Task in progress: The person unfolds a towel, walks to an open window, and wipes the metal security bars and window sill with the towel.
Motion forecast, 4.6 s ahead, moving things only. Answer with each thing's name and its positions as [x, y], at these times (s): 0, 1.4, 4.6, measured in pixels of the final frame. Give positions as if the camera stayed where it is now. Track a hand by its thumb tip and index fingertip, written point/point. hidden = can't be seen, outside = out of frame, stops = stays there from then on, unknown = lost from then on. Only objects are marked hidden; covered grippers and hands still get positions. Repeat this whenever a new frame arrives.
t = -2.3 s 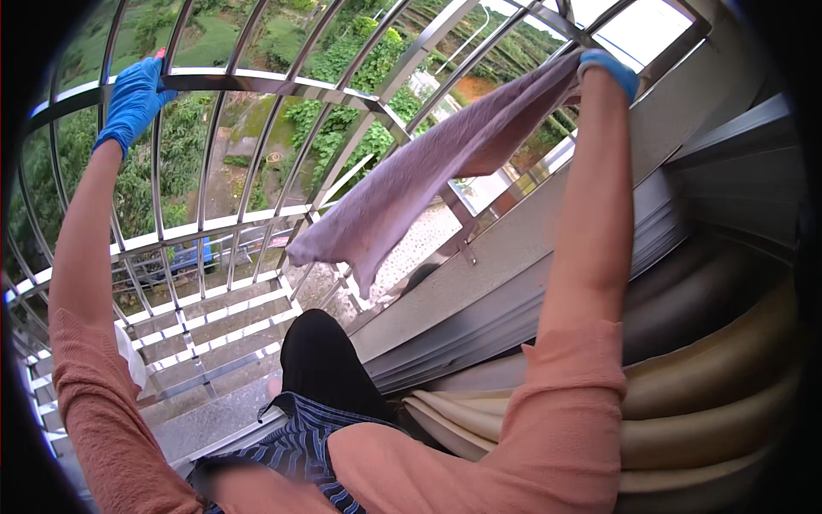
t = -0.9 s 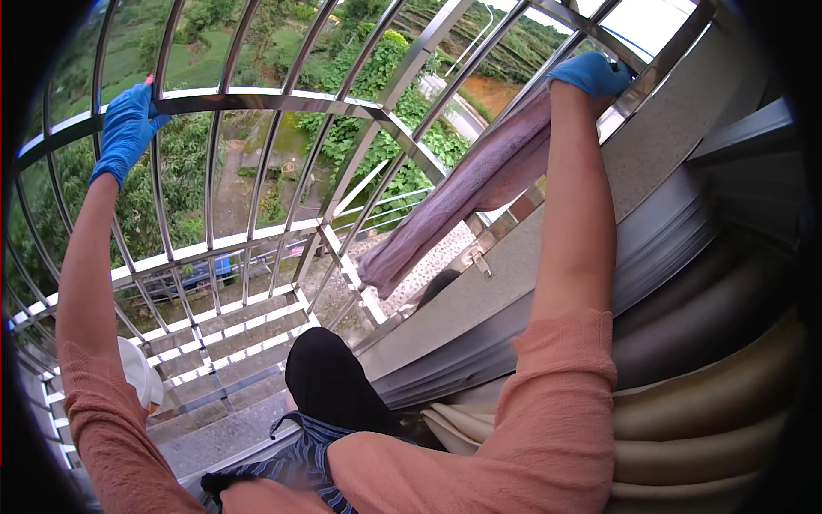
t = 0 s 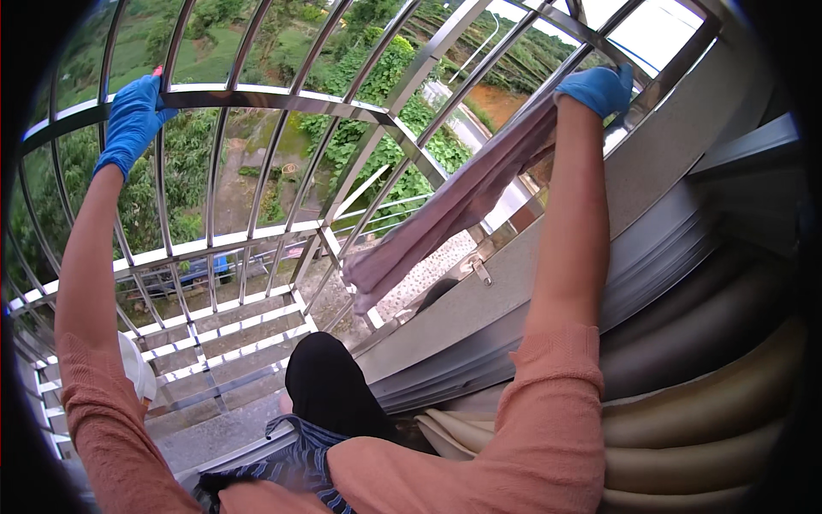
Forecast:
mauve towel: [456, 203] [320, 241] [485, 192]
left hand: [170, 107]/[163, 80] [332, 215]/[332, 189] [163, 401]/[145, 384]
right hand: [627, 72]/[614, 55] [421, 141]/[413, 100] [592, 76]/[602, 76]

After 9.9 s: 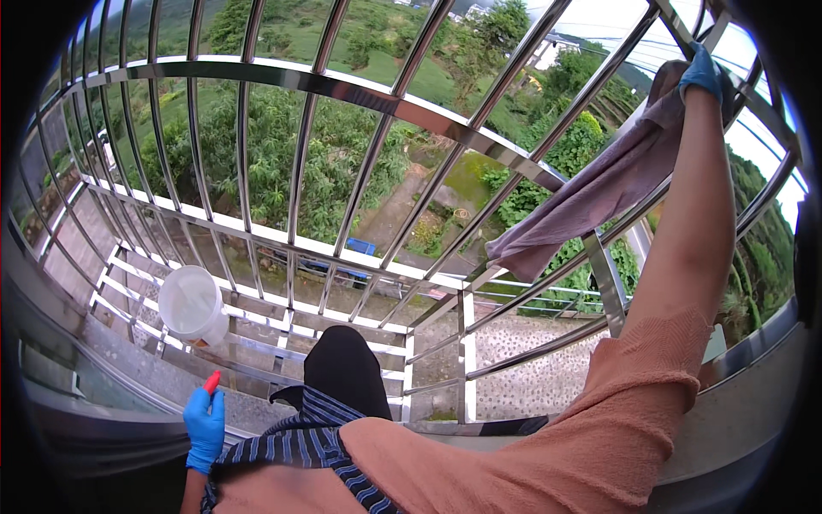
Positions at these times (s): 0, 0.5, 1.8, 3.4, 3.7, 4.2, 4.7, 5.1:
mauve towel: [606, 180] [603, 197] [572, 209] [548, 255] [548, 273] [547, 357] [535, 362] [564, 364]
left hand: [217, 395]/[214, 376] [231, 389]/[228, 389] [244, 396]/[246, 380] [246, 422]/[245, 407] [237, 450]/[239, 435] [232, 490]/[233, 478] [235, 487]/[231, 478] [250, 484]/[247, 471]
right hand: [692, 35]/[690, 45] [687, 39]/[688, 45] [651, 94]/[647, 96] [656, 145]/[654, 155] [604, 198]/[607, 212] [555, 290]/[561, 285] [642, 266]/[659, 268] [609, 302]/[623, 299]

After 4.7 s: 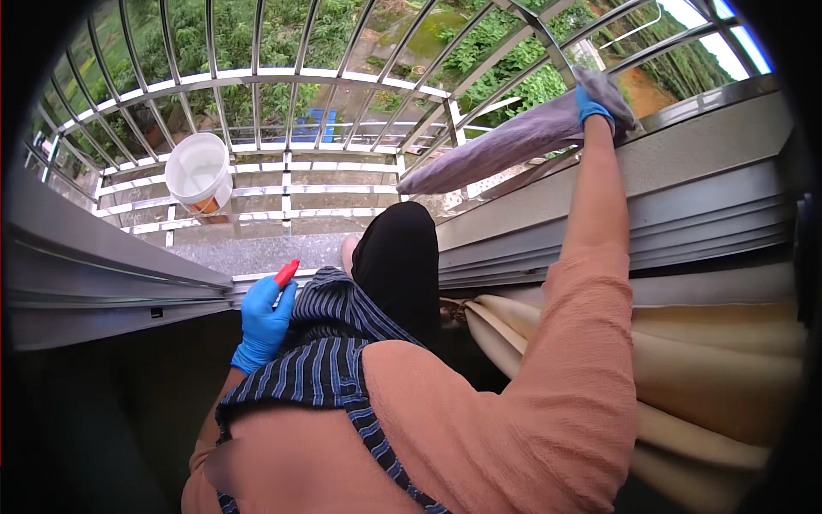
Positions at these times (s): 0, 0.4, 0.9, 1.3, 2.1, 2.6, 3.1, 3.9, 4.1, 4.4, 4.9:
mauve towel: [520, 139] [543, 144] [542, 69] [497, 53] [521, 88] [489, 128] [454, 172] [410, 203] [421, 201] [413, 203] [405, 217]
left hand: [293, 286]/[289, 276] [304, 284]/[300, 269] [297, 259]/[294, 245] [296, 249]/[295, 231] [277, 290]/[272, 278] [239, 233]/[239, 217] [247, 232]/[245, 222] [256, 246]/[257, 231] [255, 244]/[248, 238] [246, 245]/[237, 234] [234, 225]/[221, 210]
right hand: [595, 70]/[610, 78] [572, 96]/[584, 99] [581, 17]/[583, 9] [540, 17]/[552, 16] [544, 42]/[549, 41] unknown

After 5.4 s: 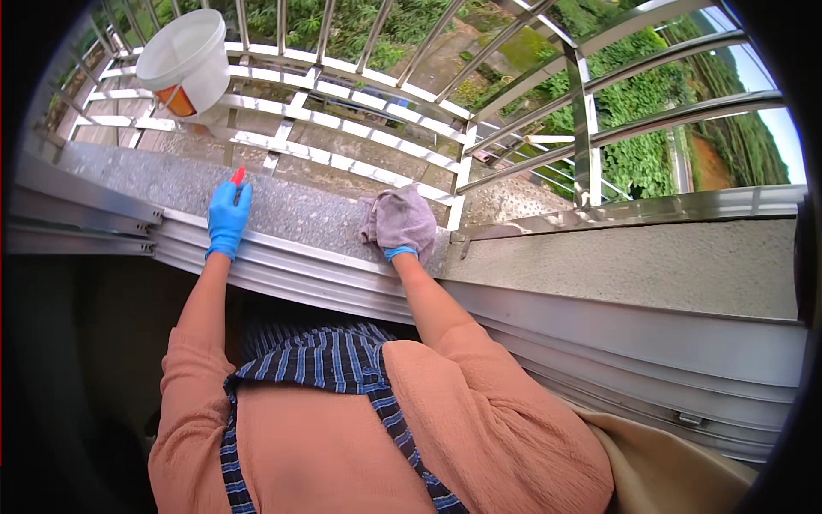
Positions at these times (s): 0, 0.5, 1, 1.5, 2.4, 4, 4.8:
mauve towel: [398, 221] [461, 199] [547, 189] [553, 193] [530, 139] [678, 190] [671, 150]
left hand: [247, 185]/[241, 188] [255, 193]/[250, 188] [280, 156]/[277, 145] [282, 144]/[280, 134] [266, 169]/[264, 156] [267, 171]/[265, 163] [273, 169]/[271, 165]
right hand: [383, 204]/[403, 189] [471, 177]/[510, 164] [587, 144]/[593, 151] [583, 162]/[582, 168] [576, 101]/[578, 110] unknown

